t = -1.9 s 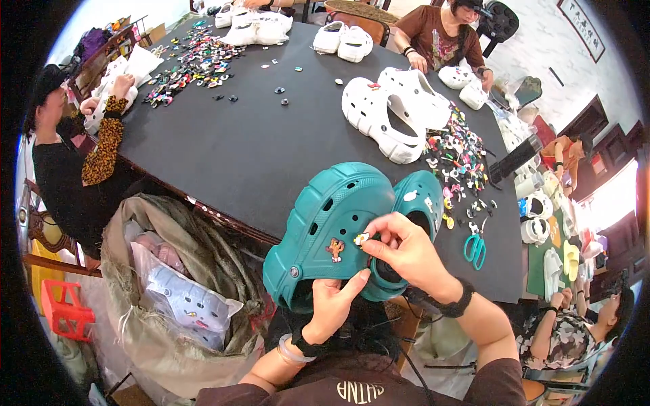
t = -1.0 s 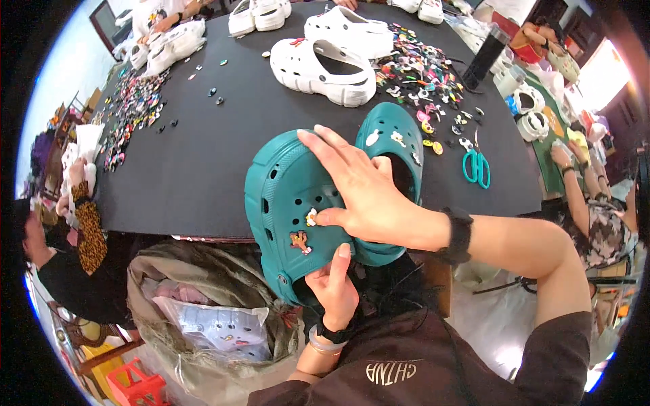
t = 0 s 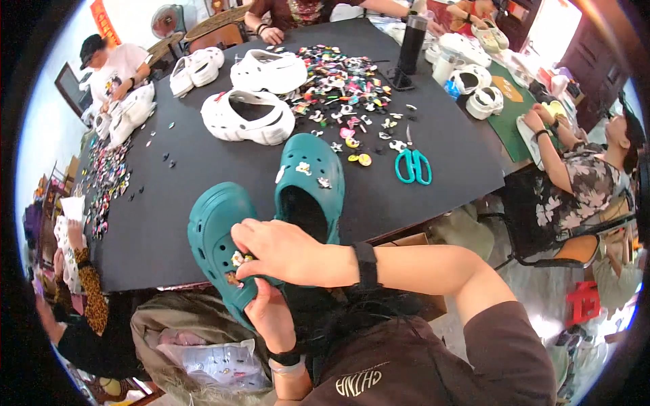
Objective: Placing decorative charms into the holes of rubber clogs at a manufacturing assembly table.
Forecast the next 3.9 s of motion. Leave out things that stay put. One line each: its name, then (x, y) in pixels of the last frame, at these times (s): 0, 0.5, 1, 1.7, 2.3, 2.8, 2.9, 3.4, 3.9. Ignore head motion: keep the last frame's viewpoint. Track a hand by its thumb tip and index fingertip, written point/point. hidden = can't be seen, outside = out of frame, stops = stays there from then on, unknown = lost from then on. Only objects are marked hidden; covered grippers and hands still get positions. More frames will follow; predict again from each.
orange and red charm: hidden hidden hidden hidden hidden hidden hidden (350, 86) (294, 225)
left hand: (254, 279)/(243, 265) (250, 274)/(241, 255) (247, 270)/(241, 252) (242, 258)/(232, 239) (224, 272)/(225, 254) (224, 280)/(226, 263) (225, 279)/(225, 262) (235, 274)/(235, 259) (258, 274)/(252, 257)
right hand: (241, 272)/(247, 245) (246, 260)/(230, 236) (245, 251)/(234, 233) (246, 236)/(233, 218) (376, 135)/(368, 125) (346, 104)/(357, 100) (347, 103)/(355, 99) (352, 88)/(353, 83) (315, 217)/(299, 207)

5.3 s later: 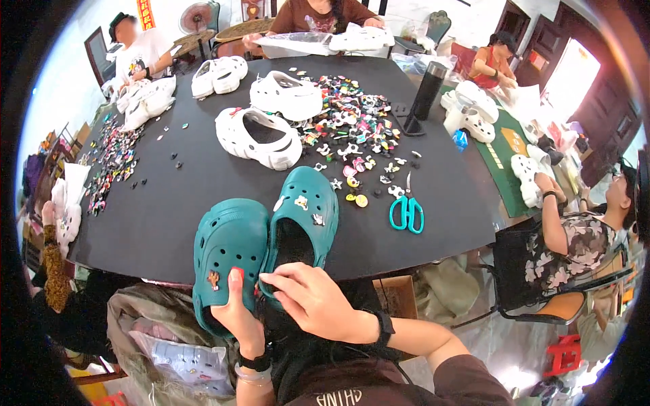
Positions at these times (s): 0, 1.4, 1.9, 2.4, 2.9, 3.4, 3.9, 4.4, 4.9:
teal clog: (232, 259) (219, 246) (219, 246) (219, 246) (219, 246) (219, 246) (219, 246) (219, 246) (254, 251)
teal clog: (302, 225) (302, 225) (302, 225) (302, 225) (302, 225) (302, 225) (302, 225) (302, 225) (323, 246)
orange and red charm: hidden (207, 217) (207, 217) (207, 217) (207, 217) (207, 217) (207, 217) (207, 217) (245, 220)
left hand: (234, 274)/(226, 264) (326, 284)/(325, 245) (318, 285)/(326, 246) (294, 294)/(307, 256) (260, 304)/(275, 267) (234, 309)/(246, 304) (243, 303)/(249, 295) (184, 320)/(164, 308) (262, 317)/(231, 295)
right hand: (282, 297)/(266, 277) (353, 269)/(358, 257) (350, 271)/(357, 257) (349, 272)/(357, 257) (349, 274)/(356, 258) (361, 271)/(365, 255) (361, 272)/(363, 255) (309, 304)/(310, 284) (350, 309)/(347, 299)

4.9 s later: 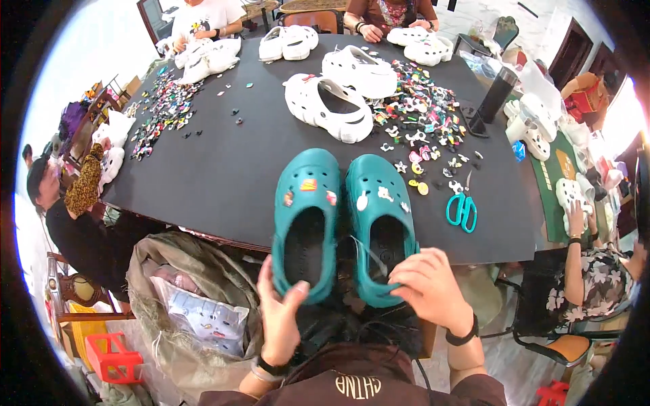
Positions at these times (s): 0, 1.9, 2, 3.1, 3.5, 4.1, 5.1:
teal clog: (307, 218) (563, 193) (563, 187) (535, 179) stops
teal clog: (381, 225) (584, 220) (585, 214) (548, 201) stops
white clog with red bow: (328, 107) (328, 107) (328, 107) (328, 107) (328, 107) (309, 101) (316, 206)
white clog with planet charm: (360, 71) (360, 71) (360, 71) (360, 71) (356, 75) (347, 64) (387, 218)
red bow charm: (308, 78) hidden hidden hidden hidden hidden (322, 169)
left hand: (301, 287)/(272, 259) (346, 211)/(338, 193) (347, 212)/(339, 193) (368, 119)/(352, 79) (350, 89)/(357, 77) (324, 61)/(319, 55) (351, 271)/(351, 248)
right hand: (393, 294)/(394, 283) (575, 222)/(577, 222) (579, 210)/(583, 211) (444, 219)/(460, 202) (445, 221)/(461, 205) (446, 219)/(461, 203) (472, 216)/(481, 203)

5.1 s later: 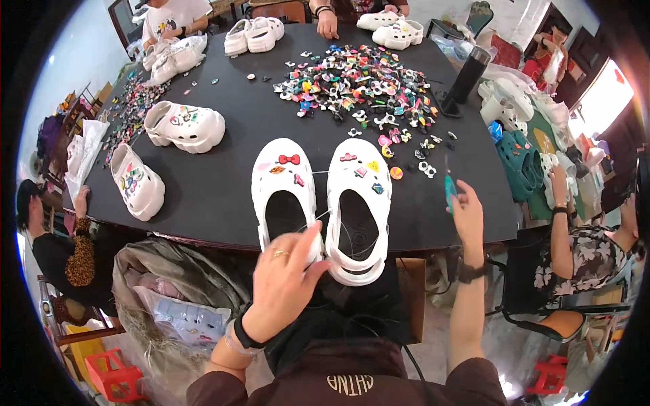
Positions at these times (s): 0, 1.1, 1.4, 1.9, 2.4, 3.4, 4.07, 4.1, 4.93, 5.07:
teal-handled scissors: (449, 187) (398, 329) (395, 327) (390, 326) (470, 223) (459, 202) stops
left hand: (325, 263)/(322, 239) (332, 316)/(325, 303) (334, 313)/(334, 304) (333, 318)/(334, 310) (358, 348)/(360, 342) (384, 367)/(391, 361) (364, 334)/(371, 331) (367, 335)/(374, 332) outside outside
right hand: (450, 198)/(459, 185) (419, 352)/(383, 314) (403, 351)/(377, 314) (396, 339)/(373, 315) (462, 244)/(469, 221) (397, 303)/(391, 301) (406, 329)/(407, 329) (410, 330)/(412, 330) (399, 318)/(400, 316) (401, 317)/(403, 316)

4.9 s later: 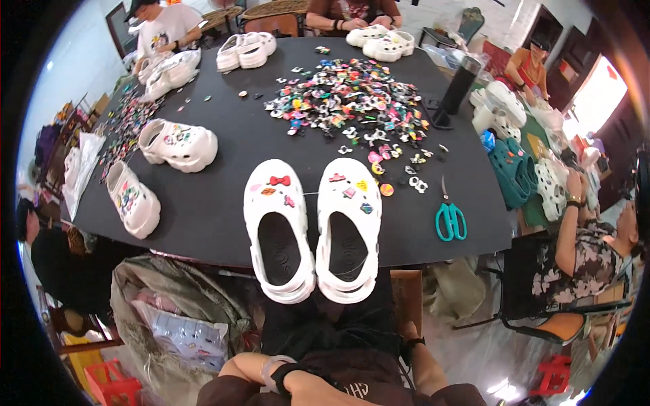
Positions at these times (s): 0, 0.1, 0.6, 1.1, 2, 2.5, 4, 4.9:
white clog with red bow: (278, 227) (278, 227) (278, 227) (278, 227) (257, 212) (241, 213) (248, 209) (246, 228)
red bow charm: (279, 181) (279, 181) (279, 181) (279, 181) (270, 183) (254, 198) (268, 200) (277, 234)
leopard-print lips charm: (268, 191) (268, 191) (268, 191) (268, 191) (255, 200) (239, 221) hidden hidden
pink charm with dark outline: (289, 201) (289, 201) (289, 201) (289, 201) (276, 216) (264, 233) hidden hidden
left hand: outside outside outside outside/(376, 403) (250, 224)/(261, 217) (239, 249)/(239, 224) (249, 254)/(252, 228) (263, 273)/(269, 237)
right hand: (394, 328)/(396, 326) (396, 327)/(398, 325) (397, 318)/(398, 320) (414, 305)/(412, 311) (334, 299)/(334, 278) (337, 274)/(340, 268) (283, 218)/(279, 215) (241, 255)/(296, 230)

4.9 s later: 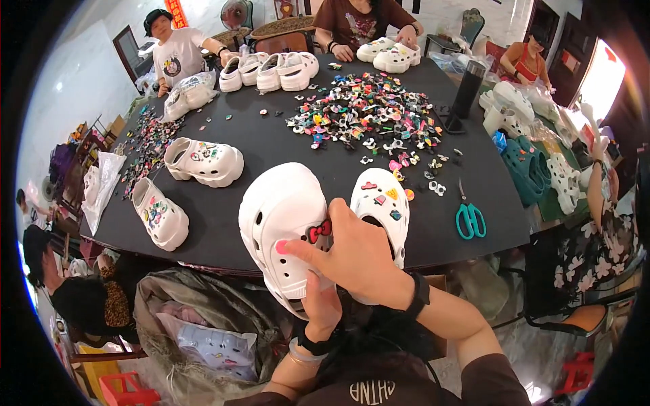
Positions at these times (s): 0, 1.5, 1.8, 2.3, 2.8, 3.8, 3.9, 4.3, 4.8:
white clog with red bow: (284, 231) (286, 226) (292, 228) (291, 229) (290, 231) (296, 235) (295, 235) (298, 237) (297, 241)
red bow charm: (319, 231) (318, 213) (316, 230) (313, 236) (302, 244) (312, 244) stops
left hand: (303, 270)/(307, 239) (277, 251)/(289, 225) (291, 249)/(292, 228) (300, 253)/(299, 232) (304, 261)/(298, 238) (308, 251)/(299, 235) (306, 251)/(297, 237) (311, 253)/(298, 235) (317, 255)/(305, 239)
right hand: (286, 250)/(335, 228) (327, 215)/(319, 215) (327, 236)/(332, 225) (318, 245)/(327, 244) (316, 258)/(322, 254) (322, 243)/(323, 232) (322, 245)/(322, 235) (323, 246)/(324, 228) (325, 246)/(332, 232)

